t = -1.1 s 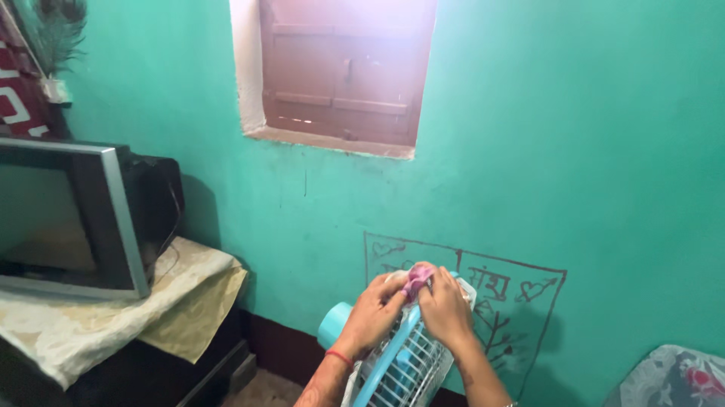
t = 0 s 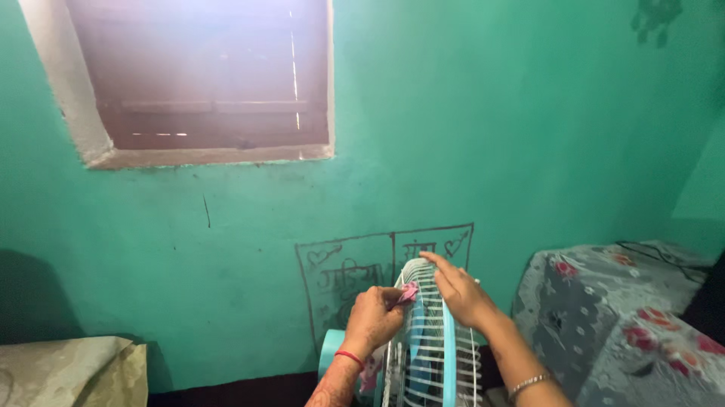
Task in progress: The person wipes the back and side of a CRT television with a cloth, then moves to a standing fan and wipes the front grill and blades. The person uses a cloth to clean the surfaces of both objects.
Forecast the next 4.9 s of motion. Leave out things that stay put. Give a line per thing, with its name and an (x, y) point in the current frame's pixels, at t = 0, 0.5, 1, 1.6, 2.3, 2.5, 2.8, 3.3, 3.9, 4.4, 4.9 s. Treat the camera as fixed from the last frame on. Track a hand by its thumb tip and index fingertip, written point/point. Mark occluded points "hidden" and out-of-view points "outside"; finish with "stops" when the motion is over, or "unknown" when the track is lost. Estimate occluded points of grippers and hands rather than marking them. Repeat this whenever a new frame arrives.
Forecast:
pink cloth: (408, 293) (413, 283) (407, 289) (405, 268) (416, 289) (409, 298) (400, 311) (407, 259) (424, 286) (419, 288) (397, 318)
blue and white standing fan: (421, 345) (427, 352) (424, 344) (422, 354) (415, 365) (414, 368) (416, 367) (417, 352) (415, 357) (410, 361) (407, 365)
left hand: (401, 307)/(405, 296) (407, 289)/(405, 283) (408, 300)/(404, 293) (401, 273)/(407, 268) (402, 302)/(414, 290) (395, 325)/(411, 309) (395, 339)/(402, 322) (403, 267)/(406, 257) (411, 296)/(426, 295) (412, 319)/(427, 302) (385, 348)/(404, 327)
right hand: (436, 271)/(426, 251) (436, 267)/(447, 264) (445, 266)/(454, 266) (451, 284)/(463, 280) (453, 283)/(463, 285) (450, 282)/(459, 285) (452, 282)/(460, 285) (455, 285)/(467, 287) (466, 297)/(479, 296) (475, 297)/(479, 298) (466, 292)/(482, 296)

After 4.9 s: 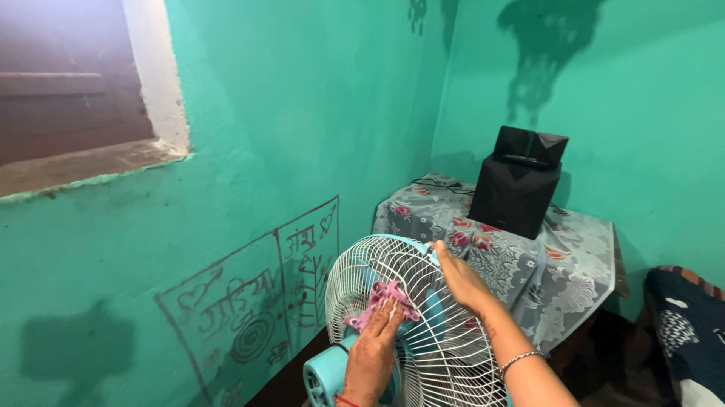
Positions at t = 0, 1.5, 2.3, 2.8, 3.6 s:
pink cloth: (386, 300) (378, 272) (378, 299) (376, 269) (394, 336)
left hand: (387, 335)/(401, 304) (386, 308)/(382, 276) (388, 328)/(383, 295) (391, 292)/(379, 271) (407, 361)/(406, 345)

